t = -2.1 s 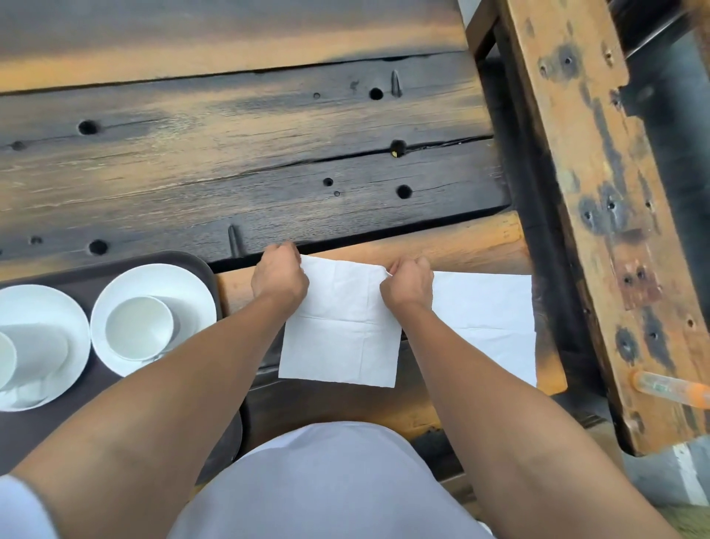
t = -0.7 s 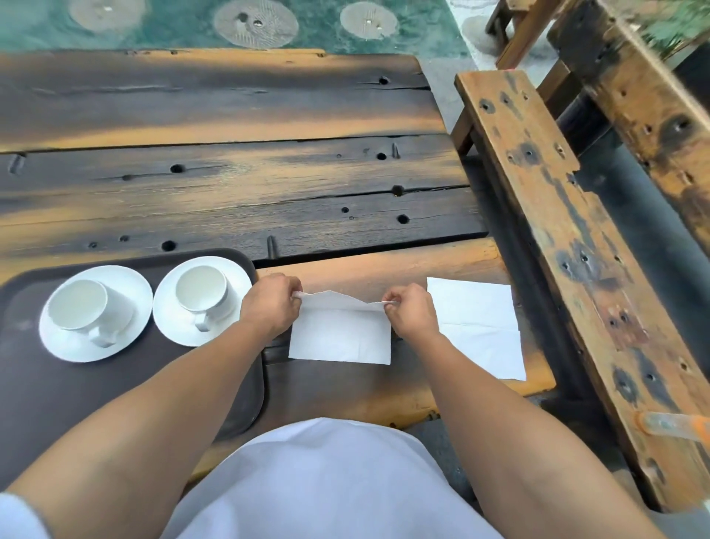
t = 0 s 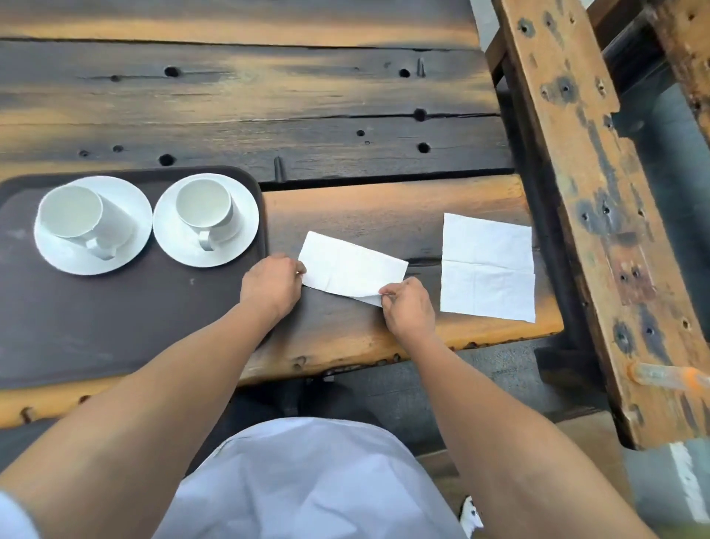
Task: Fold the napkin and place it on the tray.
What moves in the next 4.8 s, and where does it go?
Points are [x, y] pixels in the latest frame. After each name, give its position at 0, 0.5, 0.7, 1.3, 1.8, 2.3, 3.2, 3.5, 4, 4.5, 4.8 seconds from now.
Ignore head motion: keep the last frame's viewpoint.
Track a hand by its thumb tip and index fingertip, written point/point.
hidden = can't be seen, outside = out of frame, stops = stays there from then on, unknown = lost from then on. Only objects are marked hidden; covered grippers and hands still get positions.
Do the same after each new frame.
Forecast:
white paper napkin: [351, 268] [350, 268] [347, 262] [346, 254] stops
white paper napkin: [488, 268] [488, 268] [488, 268] [488, 268] [482, 266] [470, 269] [467, 277] [467, 278] [468, 279] [463, 281] [460, 279]
left hand: [296, 271]/[303, 268] [301, 294]/[301, 285] [303, 303]/[303, 284] [301, 301]/[303, 275] [386, 278]/[373, 271] [441, 262]/[435, 262] [452, 215]/[447, 211] [453, 213]/[450, 207] [448, 217]/[448, 211] [432, 226]/[449, 222] [433, 222]/[446, 220]
right hand: [389, 293]/[381, 291] [387, 317]/[382, 300] [383, 324]/[387, 289] [396, 303]/[391, 270] [475, 258]/[462, 249] [536, 257]/[528, 250] [539, 231]/[534, 223] [536, 232]/[533, 220] [533, 230]/[533, 224] [537, 231]/[525, 228] [533, 231]/[522, 232]

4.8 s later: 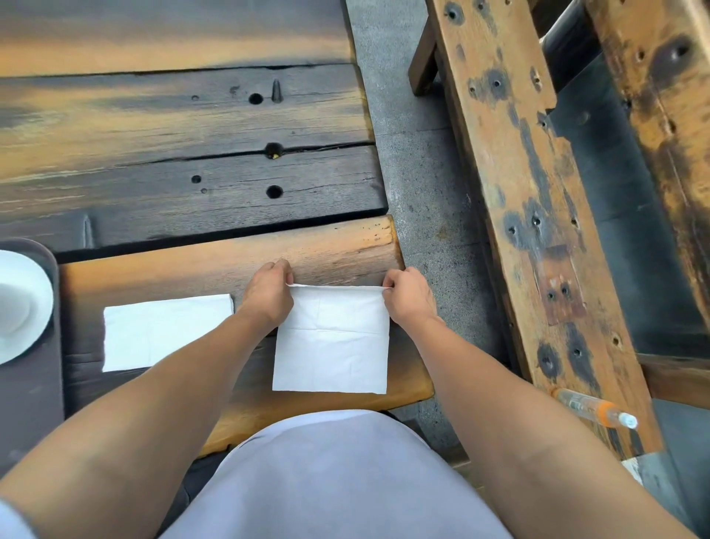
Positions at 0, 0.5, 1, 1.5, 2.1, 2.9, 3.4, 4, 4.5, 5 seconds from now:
white paper napkin: [332, 337] [326, 337] [324, 360] [323, 362] [322, 355] [323, 348] [323, 345] [325, 350] [297, 366] [227, 375]
left hand: [271, 290]/[289, 284] [267, 278]/[272, 279] [260, 316]/[268, 316] [259, 346]/[265, 348] [260, 374]/[268, 361] [279, 325]/[277, 312] [271, 322]/[270, 315] [267, 327]/[270, 327] [231, 351]/[238, 356] [161, 347]/[159, 354]
right hand: [394, 289]/[385, 288] [391, 284]/[380, 286] [394, 319]/[381, 321] [390, 344]/[378, 349] [385, 362]/[366, 358] [370, 329]/[363, 315] [367, 314]/[374, 302] [369, 316]/[365, 316] [358, 322]/[349, 321] [304, 333]/[294, 335]

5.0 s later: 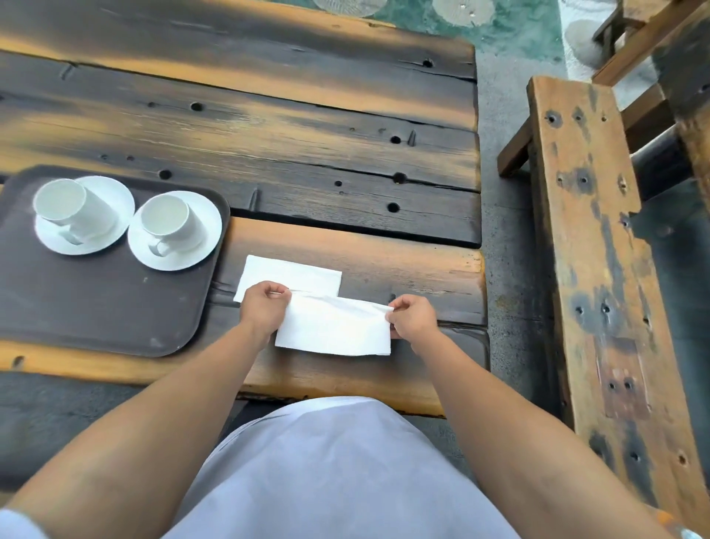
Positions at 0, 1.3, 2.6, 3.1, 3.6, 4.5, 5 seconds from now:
white paper napkin: [335, 326] [287, 285] [283, 285] [281, 284] [281, 284] [287, 283] [278, 314]
left hand: [287, 291]/[287, 294] [247, 257]/[248, 259] [244, 260]/[237, 254] [242, 260]/[240, 247] [243, 258]/[245, 248] [258, 265]/[260, 263] [240, 288]/[250, 288]
right hand: [395, 318]/[390, 315] [343, 279]/[335, 279] [334, 280]/[339, 283] [321, 287]/[340, 274] [325, 284]/[328, 269] [333, 283]/[333, 285] [330, 311]/[325, 314]

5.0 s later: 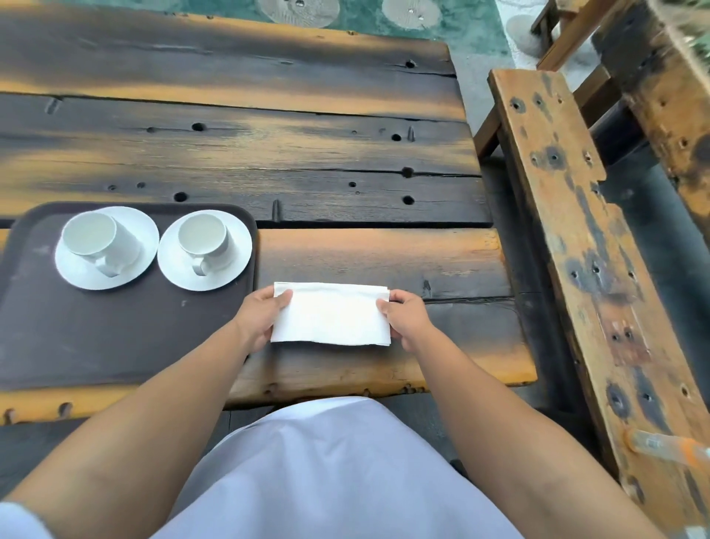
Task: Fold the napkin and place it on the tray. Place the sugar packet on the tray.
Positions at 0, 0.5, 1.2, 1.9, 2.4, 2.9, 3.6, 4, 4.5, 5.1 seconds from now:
white paper napkin: [332, 313] [298, 373] [195, 336] [146, 334] [152, 331] [153, 330] [151, 330] [150, 319] stops
left hand: [291, 293]/[297, 293] [243, 359]/[253, 359] [136, 318]/[117, 343] [91, 306]/[92, 329] [94, 308]/[99, 320] [97, 313]/[105, 317] [86, 344]/[80, 346] [87, 370]/[86, 369] [87, 415]/[90, 420] outside
right hand: [381, 303]/[379, 305] [327, 362]/[328, 360] [225, 325]/[228, 335] [194, 321]/[193, 330] [199, 324]/[198, 322] [201, 328]/[194, 324] [203, 334]/[197, 331] [219, 344]/[211, 348] [208, 382]/[203, 391] [96, 390]/[108, 397]

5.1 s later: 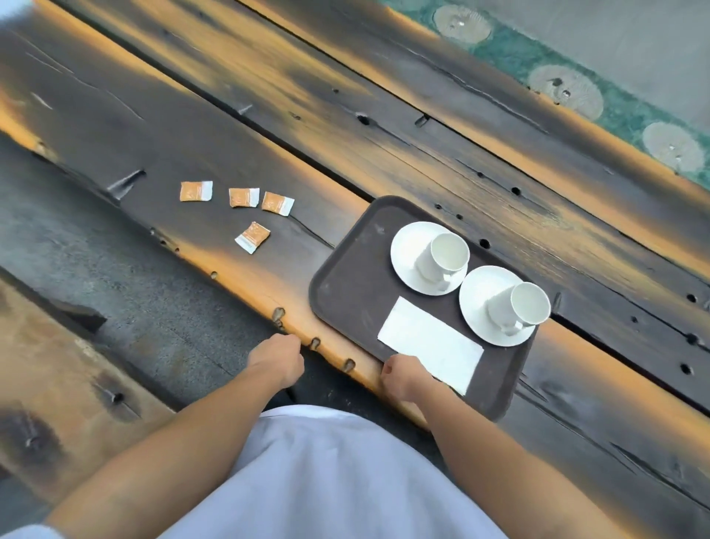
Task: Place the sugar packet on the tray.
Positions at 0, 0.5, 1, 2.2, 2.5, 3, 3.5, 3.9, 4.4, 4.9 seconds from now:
orange and white sugar packet: [253, 237] [253, 237] [253, 237] [251, 244] [249, 241] [228, 255] [232, 257] [236, 248] [235, 243] [237, 235]
left hand: [296, 349]/[292, 351] [207, 268]/[206, 271] [206, 249]/[211, 247] [217, 247]/[216, 239] [226, 236]/[226, 240] [233, 229]/[250, 246] [243, 236]/[254, 256] [250, 226]/[250, 248] [245, 217]/[252, 241] [238, 206]/[255, 234]
right hand: [390, 372]/[386, 380] [282, 288]/[280, 292] [256, 248]/[265, 246] [261, 244]/[257, 242] [251, 244]/[249, 243] [234, 259]/[230, 258] [239, 253]/[240, 250] [245, 244]/[248, 244] [251, 237]/[260, 237] [269, 221]/[272, 221]

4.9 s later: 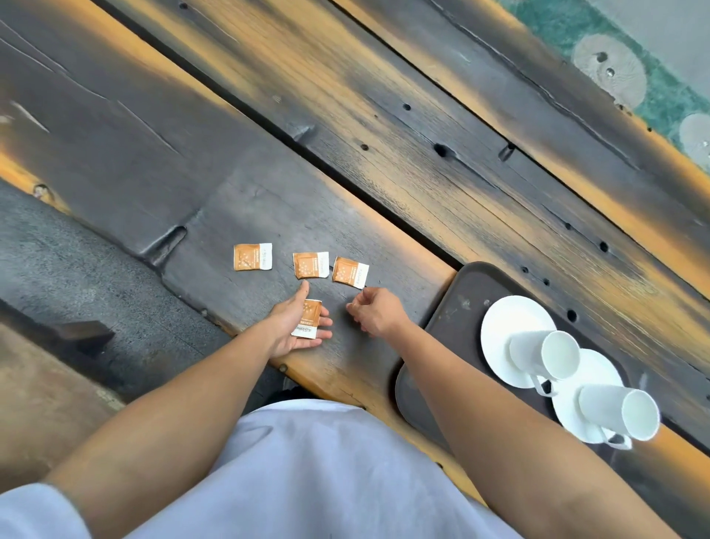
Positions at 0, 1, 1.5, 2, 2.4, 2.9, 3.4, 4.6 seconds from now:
orange and white sugar packet: [307, 319] [302, 321] [294, 340] [308, 357] [333, 368] [326, 380] [337, 403] hidden
orange and white sugar packet: [351, 272] [343, 276] [350, 333] [357, 356] [367, 365] [342, 373] [342, 377] [317, 379]
left hand: [308, 282]/[328, 316] [315, 293]/[322, 313] [303, 311]/[314, 329] [313, 327]/[330, 345] [335, 328]/[356, 358] [333, 324]/[361, 362] [343, 333]/[367, 373] [317, 345]/[332, 363]
right hand: [348, 304]/[355, 310] [359, 288]/[353, 273] [353, 339]/[355, 326] [353, 355]/[358, 368] [376, 371]/[371, 384] [346, 379]/[351, 399] [349, 393]/[355, 403] [369, 334]/[369, 343]

